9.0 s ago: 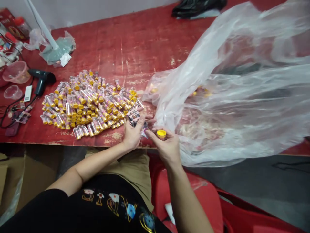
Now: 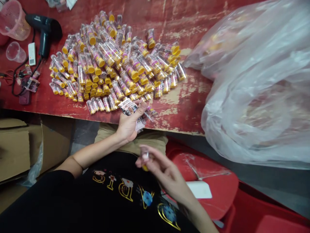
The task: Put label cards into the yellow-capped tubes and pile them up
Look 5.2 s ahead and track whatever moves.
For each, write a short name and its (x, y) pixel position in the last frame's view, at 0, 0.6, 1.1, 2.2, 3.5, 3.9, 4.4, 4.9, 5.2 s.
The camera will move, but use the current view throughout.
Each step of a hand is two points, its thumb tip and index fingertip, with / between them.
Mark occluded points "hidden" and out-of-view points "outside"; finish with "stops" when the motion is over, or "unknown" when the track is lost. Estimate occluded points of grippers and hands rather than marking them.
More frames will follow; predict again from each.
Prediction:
stack of printed label cards: (132, 111) (137, 113) (136, 114) (145, 119) (136, 113) (154, 103) (135, 108) (135, 110) (140, 115)
yellow-capped clear tube: (145, 159) (174, 126) (188, 133) (166, 123) hidden hidden hidden hidden hidden
yellow-capped clear tube: hidden hidden hidden hidden hidden hidden (171, 118) (198, 122) (190, 123)
left hand: (150, 103)/(142, 101) (158, 109)/(149, 106) (156, 107)/(148, 107) (171, 122)/(158, 116) (157, 107)/(145, 109) (178, 94)/(161, 100) (158, 100)/(147, 102) (155, 96)/(147, 102) (161, 100)/(155, 107)
right hand: (146, 160)/(139, 148) (175, 139)/(186, 126) (199, 141)/(191, 131) (166, 138)/(183, 126) outside unknown

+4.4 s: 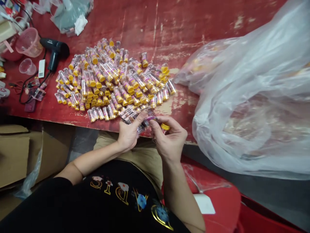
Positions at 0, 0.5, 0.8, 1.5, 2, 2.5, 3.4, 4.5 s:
stack of printed label cards: (132, 118) (131, 119) (136, 124) (133, 121) (135, 122) (141, 128) (119, 118) (146, 119)
yellow-capped clear tube: (164, 127) (183, 131) (178, 132) (180, 137) (171, 132) (161, 127) (130, 111) hidden
left hand: (151, 112)/(142, 113) (148, 108)/(142, 113) (153, 112)/(149, 117) (148, 110)/(144, 112) (155, 116)/(149, 115) (167, 134)/(158, 127) (128, 110)/(122, 102) (168, 113)/(153, 115)
right hand: (150, 120)/(152, 121) (187, 130)/(196, 120) (174, 135)/(186, 130) (184, 139)/(189, 135) (175, 141)/(183, 133) (164, 136)/(168, 129) (136, 113)/(136, 107) unknown

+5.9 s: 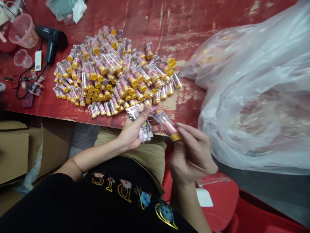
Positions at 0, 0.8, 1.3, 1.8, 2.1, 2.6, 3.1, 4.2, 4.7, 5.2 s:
stack of printed label cards: (139, 119) (137, 120) (127, 121) (156, 116) (154, 111) (142, 118) (138, 117) (142, 126) (133, 126) (115, 130)
yellow-capped clear tube: (167, 125) (156, 115) hidden hidden hidden hidden hidden hidden hidden hidden
yellow-capped clear tube: hidden hidden hidden hidden outside (176, 123) (180, 117) (178, 128) (150, 125) (125, 125)
left hand: (158, 107)/(151, 111) (156, 114)/(150, 116) (136, 111)/(134, 111) (185, 108)/(162, 115) (181, 105)/(160, 110) (163, 111)/(154, 112) (158, 109)/(152, 110) (155, 111)/(153, 116) (149, 118)/(143, 120) (121, 122)/(124, 124)
right hand: (173, 139)/(179, 129) (161, 121)/(163, 116) (166, 85)/(164, 75) unknown

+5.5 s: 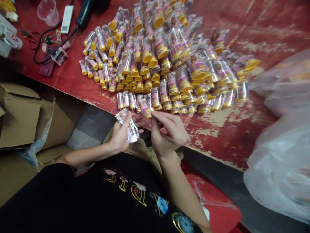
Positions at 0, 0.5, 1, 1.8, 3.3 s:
stack of printed label cards: (127, 124) (139, 124) (197, 126) (246, 128) (192, 132)
left hand: (136, 110)/(136, 115) (152, 110)/(148, 115) (251, 128)/(204, 122) outside/(252, 113) (244, 137)/(209, 120)
right hand: (153, 117)/(150, 113) (149, 122)/(149, 124) (241, 136)/(214, 144) unknown

